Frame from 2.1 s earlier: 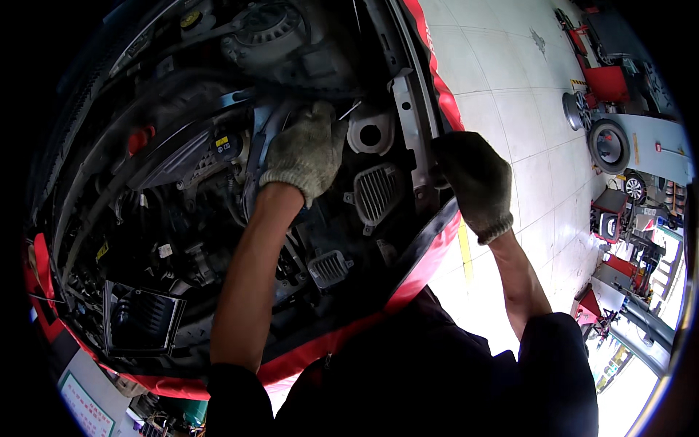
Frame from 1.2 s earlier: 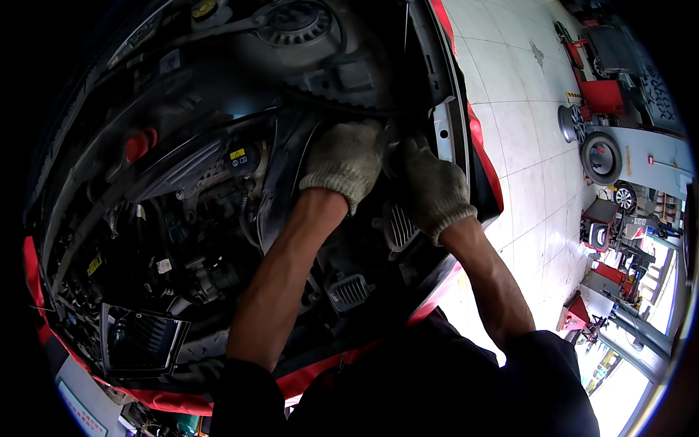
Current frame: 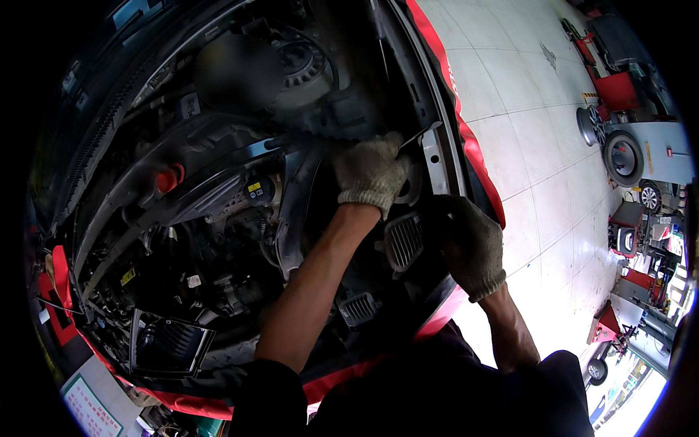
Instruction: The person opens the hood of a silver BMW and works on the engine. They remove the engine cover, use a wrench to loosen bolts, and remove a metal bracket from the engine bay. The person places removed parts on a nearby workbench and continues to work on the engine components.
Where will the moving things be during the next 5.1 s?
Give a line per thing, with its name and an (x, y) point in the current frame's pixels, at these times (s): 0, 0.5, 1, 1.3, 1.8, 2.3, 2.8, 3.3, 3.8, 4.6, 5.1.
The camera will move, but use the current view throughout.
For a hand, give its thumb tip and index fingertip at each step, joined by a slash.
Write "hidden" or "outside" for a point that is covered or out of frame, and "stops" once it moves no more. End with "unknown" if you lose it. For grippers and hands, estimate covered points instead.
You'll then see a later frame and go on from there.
small thin screwdriver: (411, 140) (407, 140) (345, 248) (348, 321) (378, 403) outside outside outside outside outside outside
left hand: (403, 159)/(396, 147) (397, 157)/(393, 149) (379, 264)/(363, 251) (387, 332)/(378, 308) (405, 412)/(393, 386) outside outside outside outside outside outside
right hand: (436, 217)/(437, 202) (432, 218)/(428, 207) (396, 265)/(387, 254) (404, 331)/(397, 321) (410, 408)/(412, 401) outside outside outside outside outside outside

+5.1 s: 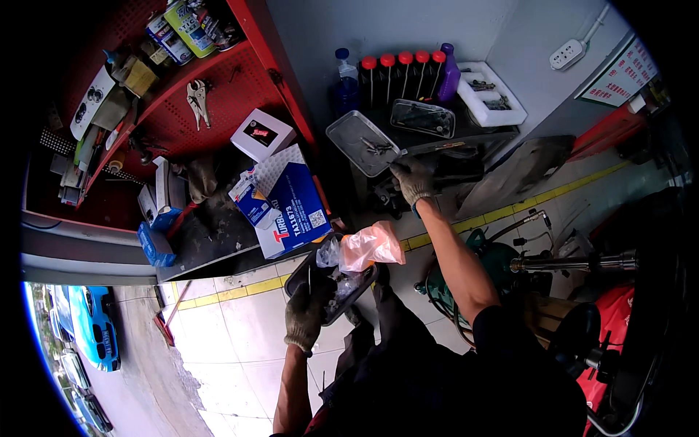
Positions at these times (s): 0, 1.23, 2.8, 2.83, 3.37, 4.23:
left hand: (319, 289)/(323, 294) (275, 276)/(281, 281) (518, 416)/(514, 411) (522, 414)/(518, 409) outside/(543, 433) outside
right hand: (393, 168)/(393, 166) (457, 119)/(455, 117) outside outside outside outside

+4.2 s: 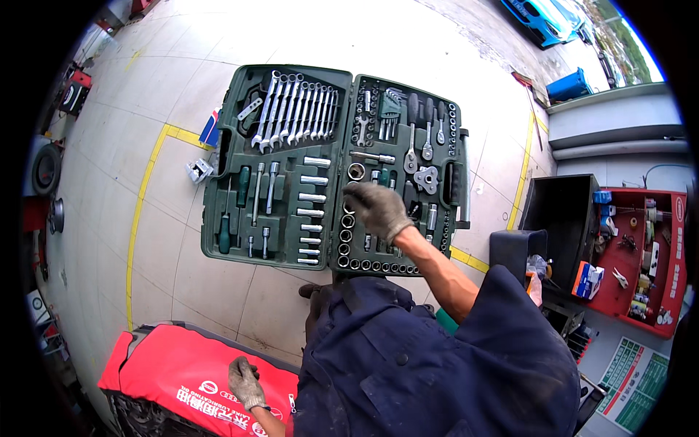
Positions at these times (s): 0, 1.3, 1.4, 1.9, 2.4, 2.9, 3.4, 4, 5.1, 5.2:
socket driver with black handle: hidden (405, 200) (354, 238) (292, 266) (229, 294) (175, 318) (91, 359) (81, 386) outside outside
left hand: (240, 360)/(244, 361) (235, 327)/(235, 325) (234, 328)/(233, 326) (263, 360)/(264, 358) (257, 377)/(259, 374) (195, 335)/(178, 322) (106, 362)/(105, 355) (85, 384)/(86, 377) (136, 432)/(137, 430) (139, 436)/(141, 435)
right hand: (349, 200)/(348, 191) (392, 214)/(394, 206) (346, 249)/(348, 237) (324, 250)/(336, 234) (331, 217)/(339, 215) (189, 334)/(193, 325) (61, 343)/(72, 348) unknown

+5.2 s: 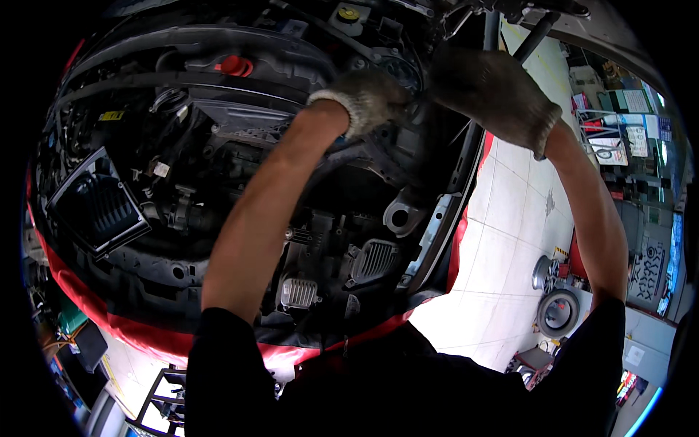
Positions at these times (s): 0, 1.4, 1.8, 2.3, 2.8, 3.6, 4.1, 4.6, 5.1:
socket driver with black handle: (422, 96) hidden hidden (316, 68) (298, 67) (323, 63) (325, 62) hidden hidden
left hand: (405, 113)/(403, 106) (274, 76)/(272, 72) (264, 116)/(260, 84) (327, 85)/(308, 80) (319, 87)/(314, 88) (343, 69)/(335, 69) (339, 81)/(329, 80) (344, 65)/(332, 58) (342, 74)/(330, 68)
right hand: (436, 91)/(437, 83) (325, 58)/(341, 59) (303, 61)/(331, 60) (333, 64)/(326, 55) (316, 59)/(305, 47) (351, 60)/(320, 35) (352, 46)/(330, 23) (345, 58)/(336, 39) (336, 58)/(326, 54)

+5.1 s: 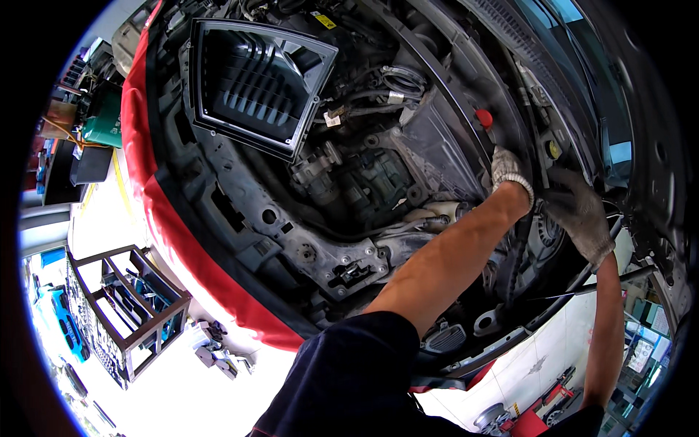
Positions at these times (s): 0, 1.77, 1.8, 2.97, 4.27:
socket driver with black handle: hidden (513, 204) (510, 204) (519, 213) (79, 231)
black plastic cover panel: (524, 219) (518, 229) (516, 231) (505, 251) (80, 270)
left hand: (515, 185)/(509, 171) (517, 285)/(497, 281) (519, 282)/(499, 279) (494, 343)/(468, 337) (90, 285)/(105, 281)
right hand: (554, 201)/(549, 189) (518, 223)/(523, 225) (518, 223)/(524, 225) (521, 265)/(545, 237) (87, 248)/(91, 247)

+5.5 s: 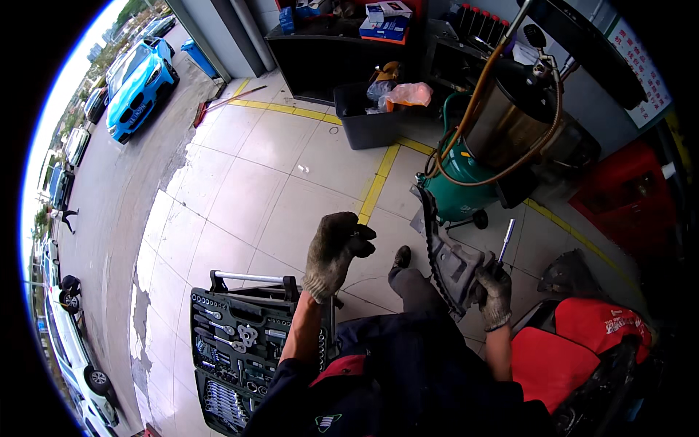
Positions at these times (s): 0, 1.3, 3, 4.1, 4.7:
socket driver with black handle: (503, 248) (471, 98) hidden (398, 67) (468, 196)
black plastic cover panel: (450, 260) (443, 86) (521, 51) hidden hidden
left hand: (359, 245)/(353, 223) (473, 49)/(472, 50) (324, 103)/(324, 107) (356, 35)/(356, 35) (438, 163)/(449, 167)
right hand: (479, 269)/(481, 276) (446, 92)/(450, 97) (533, 68)/(530, 68) (378, 65)/(382, 72) (454, 200)/(461, 206)

